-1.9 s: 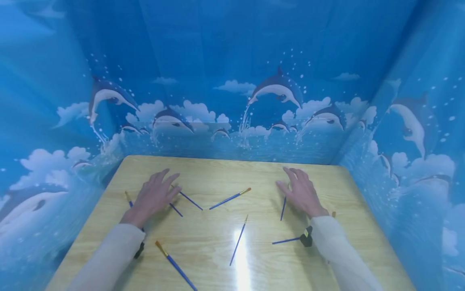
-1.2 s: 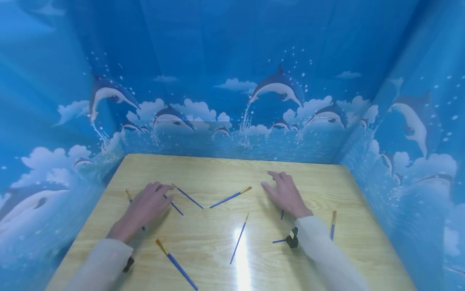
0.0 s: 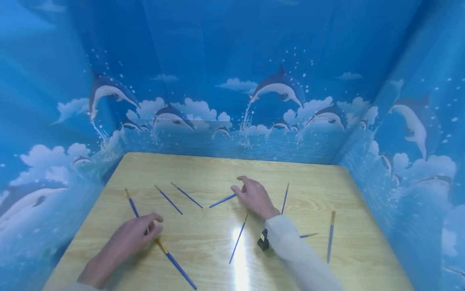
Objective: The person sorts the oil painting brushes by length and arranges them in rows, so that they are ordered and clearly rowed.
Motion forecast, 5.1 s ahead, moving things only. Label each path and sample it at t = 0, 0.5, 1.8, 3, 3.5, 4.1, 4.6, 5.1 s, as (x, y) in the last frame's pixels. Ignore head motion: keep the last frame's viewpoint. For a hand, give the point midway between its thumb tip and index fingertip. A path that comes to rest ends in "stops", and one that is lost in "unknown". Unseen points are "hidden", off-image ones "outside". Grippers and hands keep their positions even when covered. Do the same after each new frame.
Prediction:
blue flat paintbrush: (230, 197) (228, 197) (232, 193) (234, 189) (242, 184) (249, 182) stops
wide blue flat paintbrush: (176, 264) (176, 263) (164, 260) (161, 255) stops
left hand: (162, 226) (166, 244) (174, 251) stops
right hand: (234, 182) (226, 189) (226, 194) (231, 188) (240, 181) (246, 181) stops

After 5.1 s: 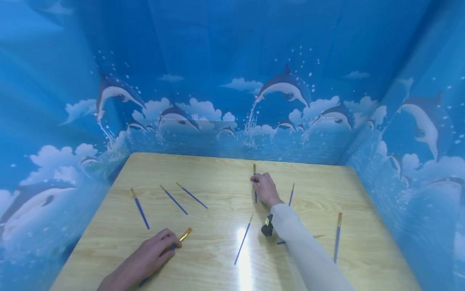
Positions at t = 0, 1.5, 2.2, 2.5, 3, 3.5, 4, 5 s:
wide blue flat paintbrush: (166, 255) (167, 251) (168, 247) (172, 233) (194, 205) (211, 189) (226, 180) (246, 180)
left hand: (177, 251) (177, 250) (176, 245) (180, 230) (202, 200) (216, 182) (231, 174) (248, 175)
right hand: (251, 181) (289, 194) (316, 212) (326, 217) (335, 226) stops

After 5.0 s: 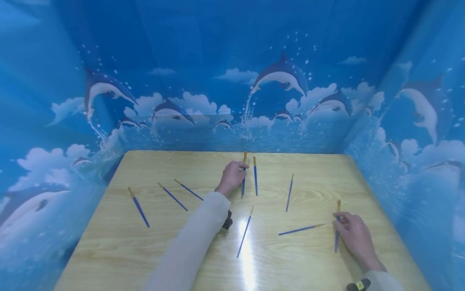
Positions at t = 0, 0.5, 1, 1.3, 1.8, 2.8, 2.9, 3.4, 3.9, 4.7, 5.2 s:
left hand: (246, 169) (248, 172) (248, 172) (243, 171) (232, 172) (227, 197) (228, 200) (240, 218) (249, 230) (247, 232) (244, 229)

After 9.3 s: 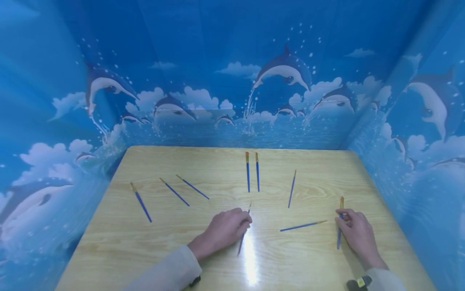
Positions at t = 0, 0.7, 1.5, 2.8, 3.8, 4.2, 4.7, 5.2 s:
left hand: (250, 224) (246, 224) (246, 223) (235, 214) (161, 199) (146, 199) (141, 200) (133, 199)

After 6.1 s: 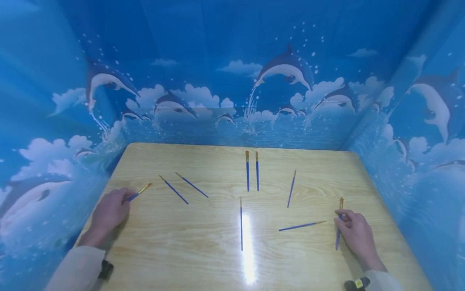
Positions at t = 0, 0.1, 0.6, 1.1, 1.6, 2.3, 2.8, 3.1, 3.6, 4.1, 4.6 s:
blue flat paintbrush: (131, 198) (132, 198) (132, 198) (132, 198) (138, 192) (171, 181) (191, 177) (205, 178) (220, 174) (231, 172) (237, 170)
left hand: (128, 198) (128, 199) (131, 200) (129, 200) (136, 193) (171, 181) (194, 177) (207, 177) (222, 174) (234, 172) (240, 170)

